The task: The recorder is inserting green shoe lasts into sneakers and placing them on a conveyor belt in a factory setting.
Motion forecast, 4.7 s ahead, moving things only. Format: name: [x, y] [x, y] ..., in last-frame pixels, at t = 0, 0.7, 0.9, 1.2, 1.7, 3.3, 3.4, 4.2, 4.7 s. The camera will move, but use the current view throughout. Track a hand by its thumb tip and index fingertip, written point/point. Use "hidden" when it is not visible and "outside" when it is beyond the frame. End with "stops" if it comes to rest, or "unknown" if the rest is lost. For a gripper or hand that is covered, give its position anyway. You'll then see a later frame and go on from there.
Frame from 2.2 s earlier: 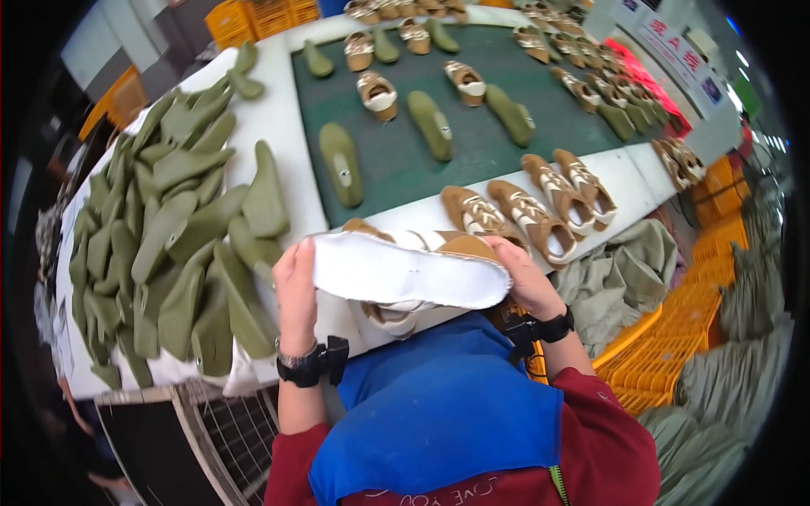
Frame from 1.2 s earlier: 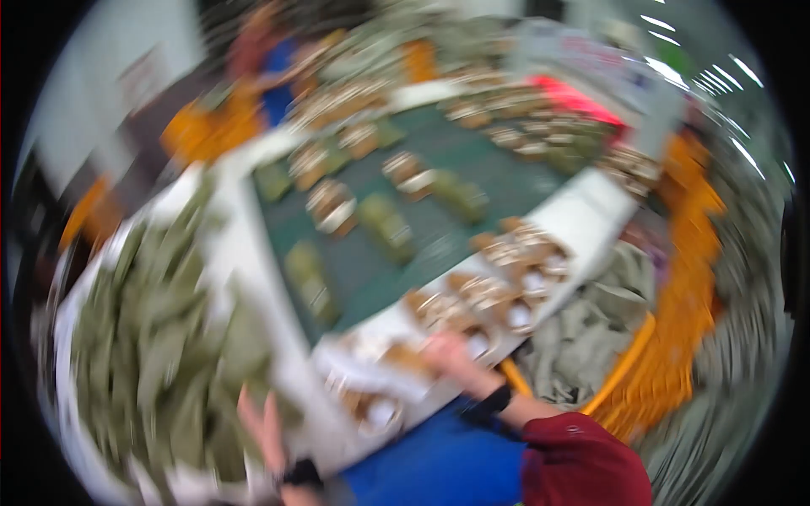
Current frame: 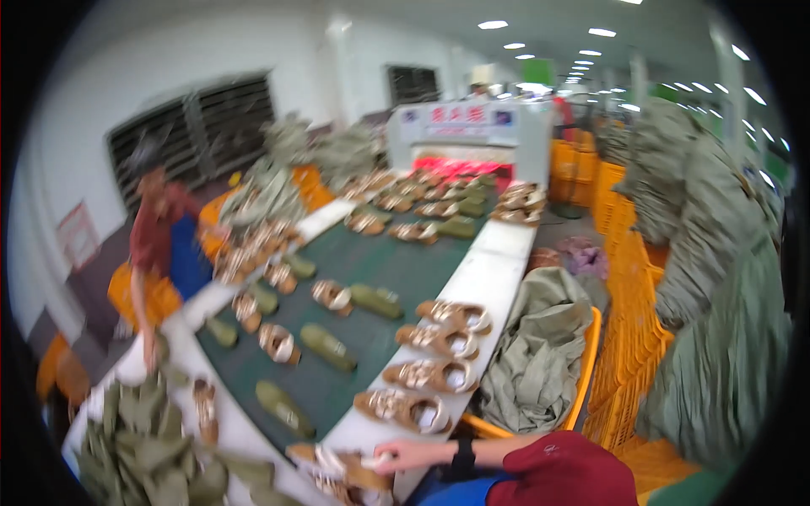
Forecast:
brown and white sneaker: [339, 466] [252, 383] [253, 372] [249, 366] [258, 361] stops
brown and white sneaker: [205, 410] [205, 410] [205, 410] [205, 410] [206, 389] [287, 494] [287, 492] [334, 464] [344, 448]
green shoe last: hidden [265, 484] [266, 482] [268, 481] [267, 481] [263, 488] [263, 488] [263, 488] [311, 477]
left hand: outside/[302, 499] outside/[323, 501] outside/[326, 502] outside/[330, 504] outside/[326, 504] [273, 495]/[299, 469] [273, 494]/[299, 468] outside/[289, 502] [339, 505]/[326, 494]
right hand: [385, 460]/[385, 455] [266, 386]/[270, 381] [263, 381]/[264, 378] [263, 381]/[257, 379] [222, 401]/[222, 400] [315, 483]/[286, 478] [317, 481]/[288, 476] [391, 494]/[368, 486] [391, 493]/[371, 488]

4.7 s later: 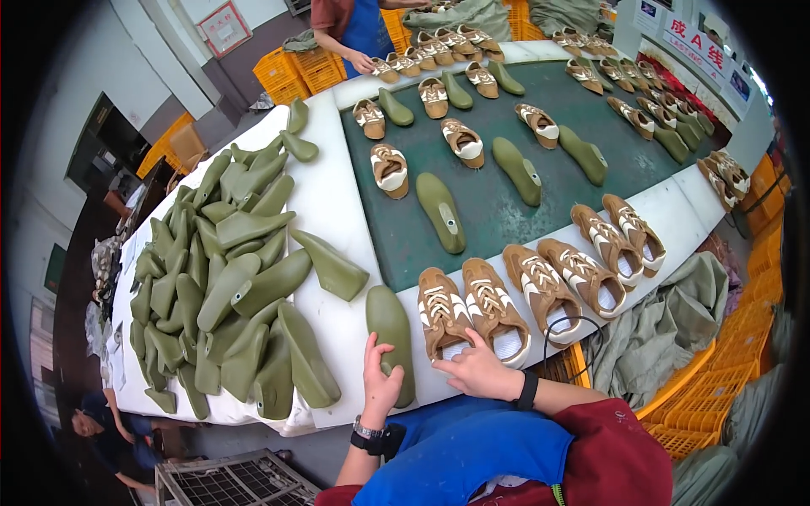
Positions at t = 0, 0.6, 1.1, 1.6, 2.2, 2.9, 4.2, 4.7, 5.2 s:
brown and white sneaker: [443, 314] [449, 318] [440, 317] [445, 316] [449, 316] [448, 317] [447, 302] [443, 297] [452, 299]
green shoe last: [390, 339] [406, 332] [406, 332] [406, 332] [406, 332] [406, 332] [417, 330] [418, 325] [419, 321]
green shoe last: [333, 267] [339, 257] [361, 326] [376, 326] stops
green shoe last: [308, 358] [308, 358] [308, 358] [312, 329] [340, 328] stops
green shoe last: [275, 374] [275, 374] [275, 374] [275, 374] [280, 361] [310, 345] stops
green shoe last: [243, 364] [243, 364] [243, 364] [243, 364] [243, 364] [267, 365] hidden hidden hidden
left hand: [396, 367]/[390, 349] [351, 254]/[316, 261] [375, 343]/[358, 314] [352, 352]/[328, 334] [299, 362]/[279, 352] [250, 381]/[233, 377] [404, 352]/[384, 335] [400, 344]/[385, 343] [406, 352]/[390, 338]
right hand: [453, 381]/[439, 366] [456, 377]/[445, 361] [452, 372]/[440, 356] [456, 373]/[444, 357] [458, 374]/[446, 358] [455, 372]/[444, 355] [432, 371]/[430, 360] [420, 358]/[412, 354] [442, 370]/[430, 356]

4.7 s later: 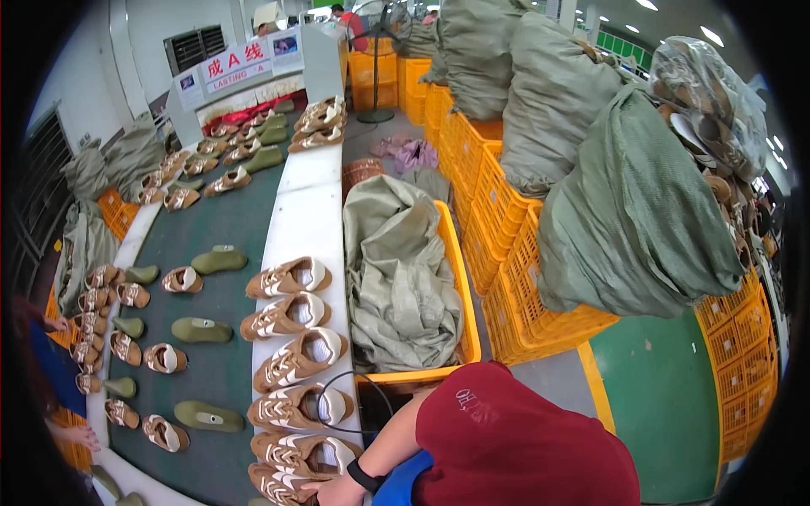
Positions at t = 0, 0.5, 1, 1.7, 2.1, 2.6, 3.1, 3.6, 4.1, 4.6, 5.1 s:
brown and white sneaker: [281, 486] [285, 479] [295, 483] stops
green shoe last: outside outside outside [204, 499] [199, 471] [207, 493] stops
left hand: outside outside outside [210, 505]/outside [220, 489]/[190, 483] [224, 499]/[198, 495] unknown
right hand: outside outside outside stops

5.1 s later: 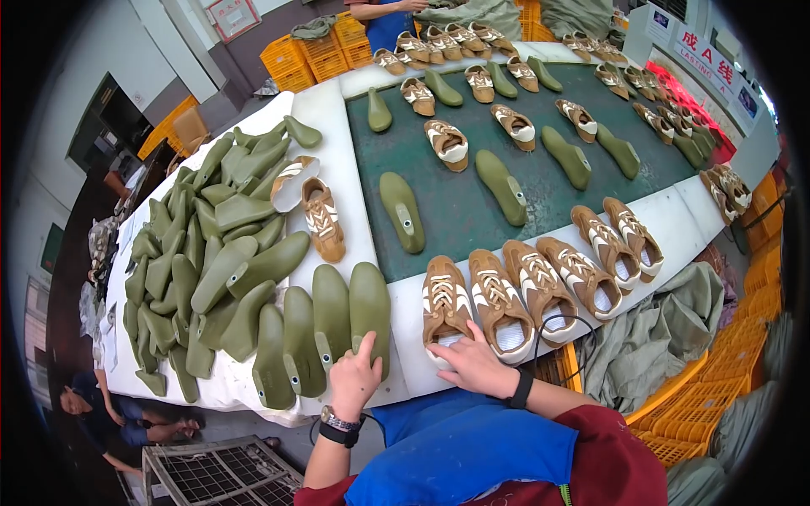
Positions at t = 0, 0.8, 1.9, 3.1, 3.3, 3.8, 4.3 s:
brown and white sneaker: [445, 306] [416, 215] [382, 159] stops
brown and white sneaker: [323, 220] [323, 220] [323, 220] [405, 244] [441, 322] [451, 330] [451, 330]
green shoe last: [401, 211] [401, 211] [414, 207] [423, 201] stops
left hand: [379, 362]/[373, 335] [361, 349]/[337, 329] [366, 353]/[347, 340] [356, 344]/[341, 334] [354, 347]/[340, 337] [298, 304]/[286, 269] [299, 214]/[292, 220]
right hand: [442, 374]/[436, 355] [438, 255]/[431, 236] [408, 209]/[416, 199] [445, 241]/[443, 245] [462, 347]/[456, 324] [607, 287]/[611, 268] [579, 323]/[580, 308]

